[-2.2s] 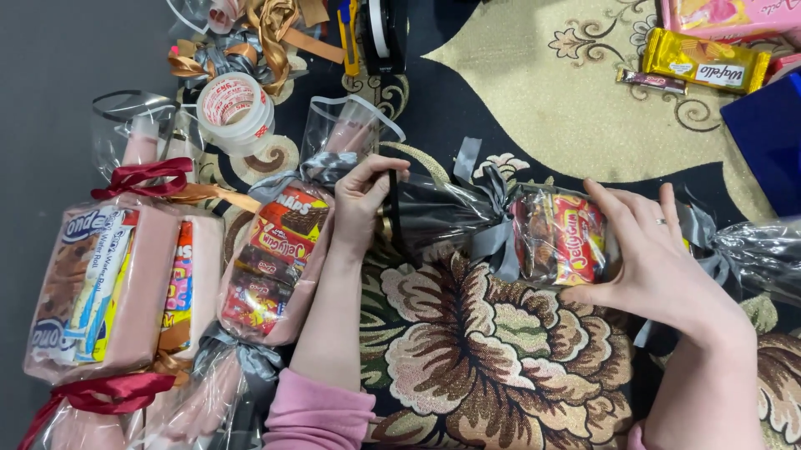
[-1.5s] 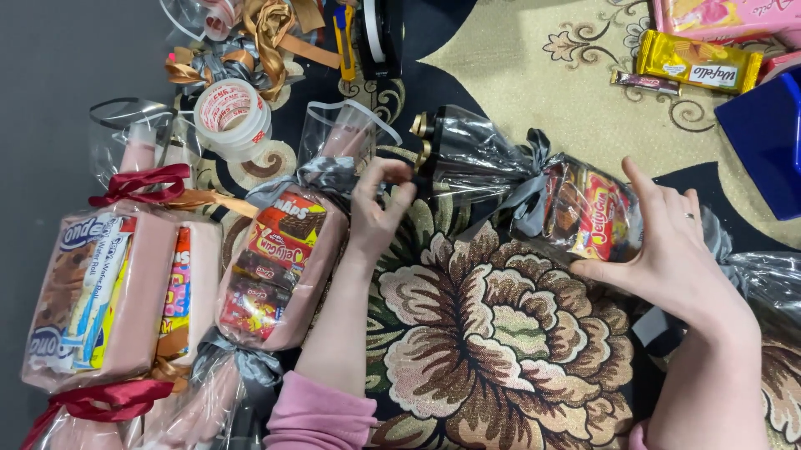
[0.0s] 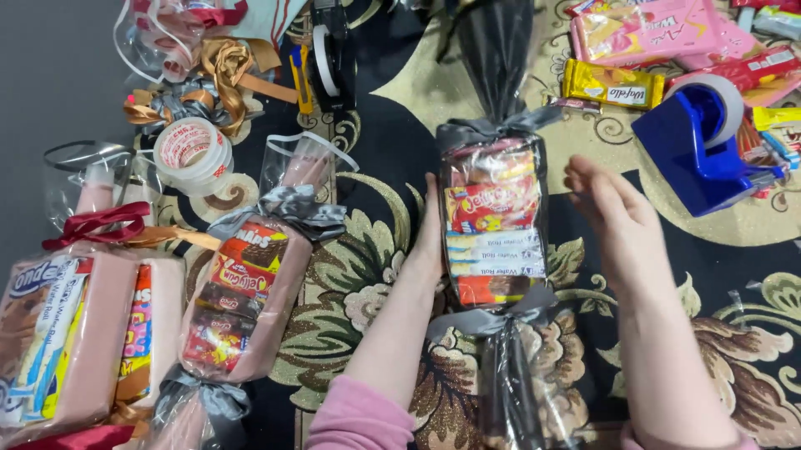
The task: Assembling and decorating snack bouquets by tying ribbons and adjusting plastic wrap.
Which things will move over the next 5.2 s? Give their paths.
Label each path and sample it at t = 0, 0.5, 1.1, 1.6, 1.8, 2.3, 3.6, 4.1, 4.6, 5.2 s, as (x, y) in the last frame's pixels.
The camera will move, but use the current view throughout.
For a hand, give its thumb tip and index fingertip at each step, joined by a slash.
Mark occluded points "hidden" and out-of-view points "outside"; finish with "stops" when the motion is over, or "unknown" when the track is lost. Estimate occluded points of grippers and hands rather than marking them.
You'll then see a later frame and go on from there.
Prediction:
black candy-shaped snack bouquet with gray ribbons: (493, 225) (506, 240) (496, 256) (514, 245) (511, 245) (507, 254) (498, 258) (498, 262) (495, 264) (493, 268)
left hand: (432, 179)/(487, 189) (464, 180)/(498, 184) (439, 179)/(458, 183) (466, 183)/(480, 185) (462, 183)/(473, 180) (451, 180)/(463, 173) (462, 186)/(465, 177) (464, 186)/(471, 182) (462, 191)/(470, 185) (473, 193)/(467, 195)
right hand: (596, 178)/(577, 161) (562, 178)/(535, 183) (553, 186)/(536, 171) (569, 181)/(541, 181) (570, 175)/(538, 191) (566, 183)/(544, 173) (529, 186)/(524, 173) (522, 190)/(526, 177) (508, 194)/(509, 182) (514, 189)/(511, 193)

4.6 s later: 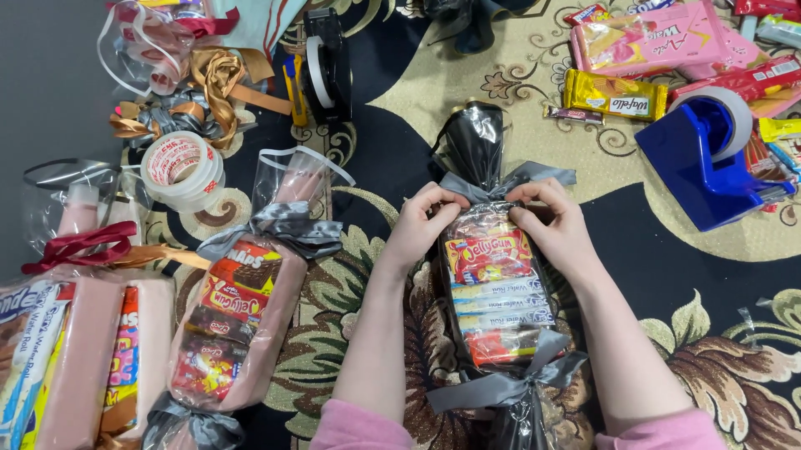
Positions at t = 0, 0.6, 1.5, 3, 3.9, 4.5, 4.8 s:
black candy-shaped snack bouquet with gray ribbons: (496, 285) (494, 289) (495, 289) (497, 284) (499, 281) (501, 280) (537, 220)
left hand: (461, 210)/(469, 203) (472, 211)/(465, 213) (476, 215)/(469, 211) (459, 201)/(465, 187) (466, 212)/(465, 203) (470, 204)/(468, 205) (470, 199)/(468, 182)
right hand: (509, 211)/(509, 199) (515, 206)/(511, 209) (514, 214)/(520, 215) (523, 216)/(519, 207) (529, 211)/(525, 210) (532, 208)/(530, 204) (608, 176)/(601, 166)

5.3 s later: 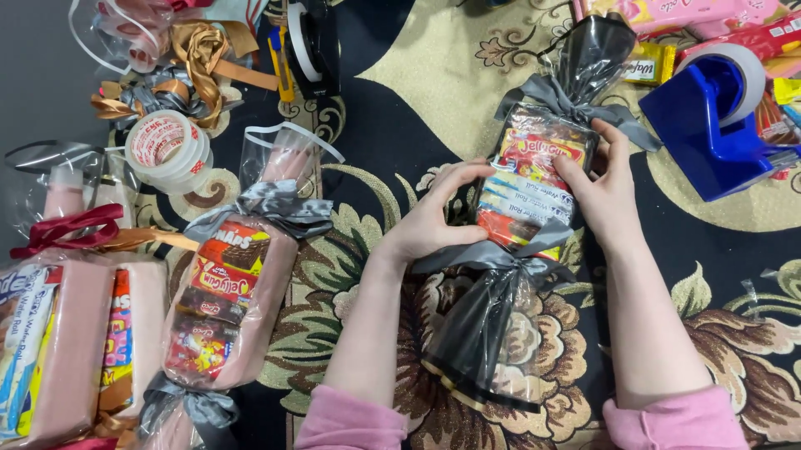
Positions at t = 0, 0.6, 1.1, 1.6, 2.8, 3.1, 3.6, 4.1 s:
black candy-shaped snack bouquet with gray ribbons: (534, 184) (533, 173) (527, 180) (527, 175) (525, 179) (525, 183) (517, 185) (516, 185)
left hand: (490, 240)/(495, 173) (492, 244)/(502, 249) (485, 244)/(485, 246) (481, 239)/(484, 245) (480, 250)/(484, 256) (484, 255)/(479, 250) (489, 254)/(473, 252) (486, 256)/(480, 254)
right hand: (553, 161)/(593, 123) (576, 151)/(598, 114) (538, 300)/(523, 289) (527, 256)/(517, 255) (503, 286)/(505, 266) (505, 292)/(506, 274) (508, 287)/(516, 284) (548, 294)/(534, 272)

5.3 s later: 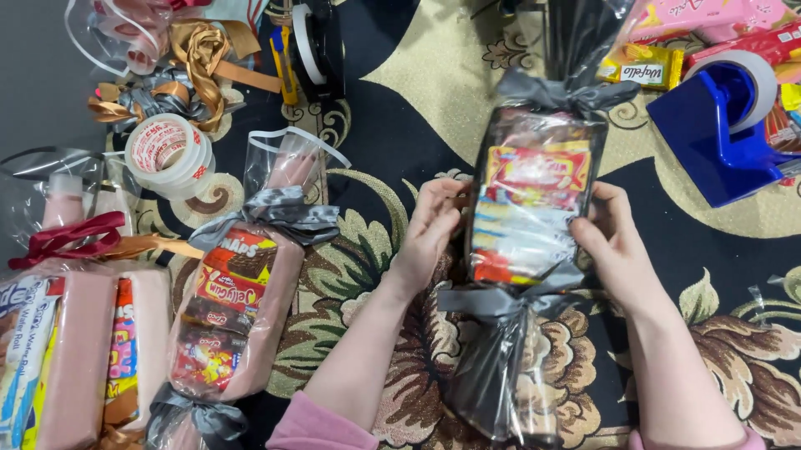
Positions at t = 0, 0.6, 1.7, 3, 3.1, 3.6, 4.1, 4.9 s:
black candy-shaped snack bouquet with gray ribbons: (532, 200) (500, 262) (445, 179) (513, 263) stops
left hand: (456, 213)/(461, 193) (442, 201)/(473, 174) (348, 177)/(381, 152) (484, 191)/(486, 178) (485, 192)/(491, 179) (414, 160)/(387, 155) (479, 194)/(471, 179) (452, 174)/(455, 180)
right hand: (576, 224)/(582, 193) (585, 226)/(579, 185) (570, 253)/(569, 259) (537, 185)/(529, 181) (538, 186)/(532, 188) (573, 158)/(589, 157) (534, 191)/(525, 184) (554, 173)/(535, 176)

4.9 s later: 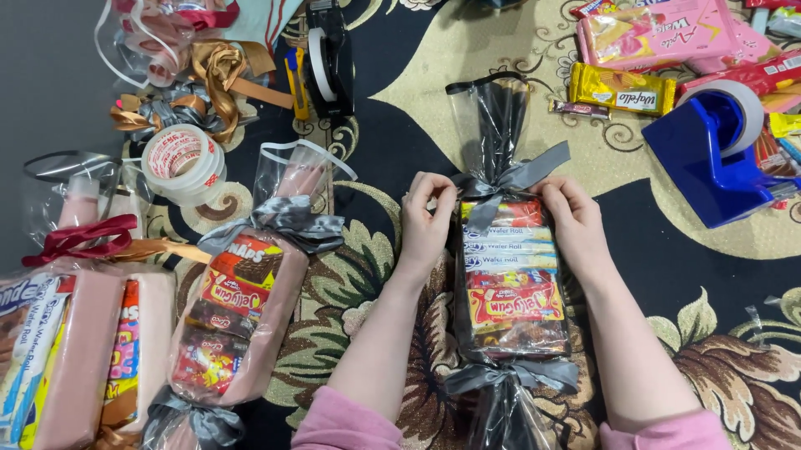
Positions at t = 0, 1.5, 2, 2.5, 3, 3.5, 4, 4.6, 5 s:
black candy-shaped snack bouquet with gray ribbons: (511, 275) (510, 277) (522, 256) (512, 259) (506, 272) (485, 230) (531, 198) (514, 223) (500, 270)
left hand: (451, 187)/(454, 193) (471, 188)/(468, 205) (475, 189)/(500, 198) (459, 190)/(477, 210) (469, 188)/(492, 212) (413, 180)/(436, 202) (469, 186)/(495, 201) (438, 173)/(465, 158) (462, 195)/(483, 193)
right hand: (548, 189)/(531, 192) (531, 200)/(524, 200) (575, 179)/(567, 182) (563, 178)/(539, 198) (568, 186)/(547, 198) (540, 196)/(504, 215) (585, 176)/(548, 187) (562, 190)/(537, 196) (549, 197)/(531, 212)

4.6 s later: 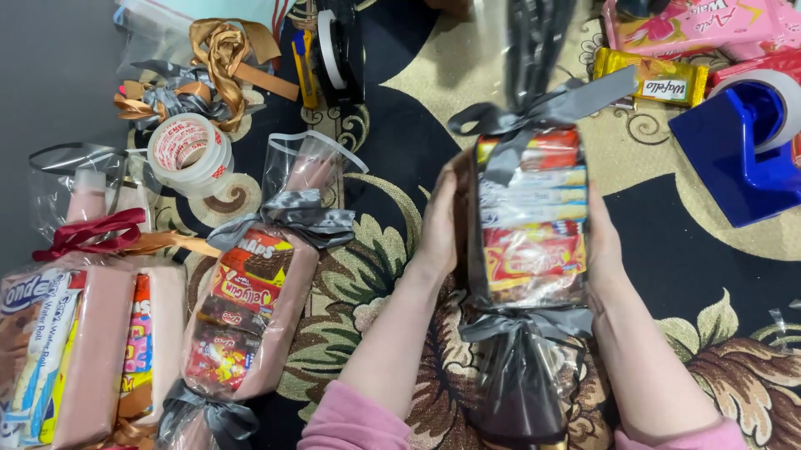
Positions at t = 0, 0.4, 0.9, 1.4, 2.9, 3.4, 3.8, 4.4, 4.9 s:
black candy-shaped snack bouquet with gray ribbons: (531, 219) (515, 267) (511, 274) (509, 276) (510, 279) (511, 279) stops
left hand: (454, 168)/(482, 151) (478, 191)/(500, 188) (484, 184)/(488, 199) (482, 181)/(494, 182) (494, 197)/(497, 196) (470, 175)/(478, 175) (484, 188)/(493, 191) (484, 187)/(494, 194) (505, 210)/(483, 178)
right hand: (585, 188)/(556, 192) (570, 194)/(550, 209) (562, 196)/(554, 194) (538, 209)/(528, 199) (536, 200)/(541, 207) (587, 175)/(600, 154) (558, 200)/(557, 207) (571, 217)/(559, 213) (559, 156)/(579, 143)

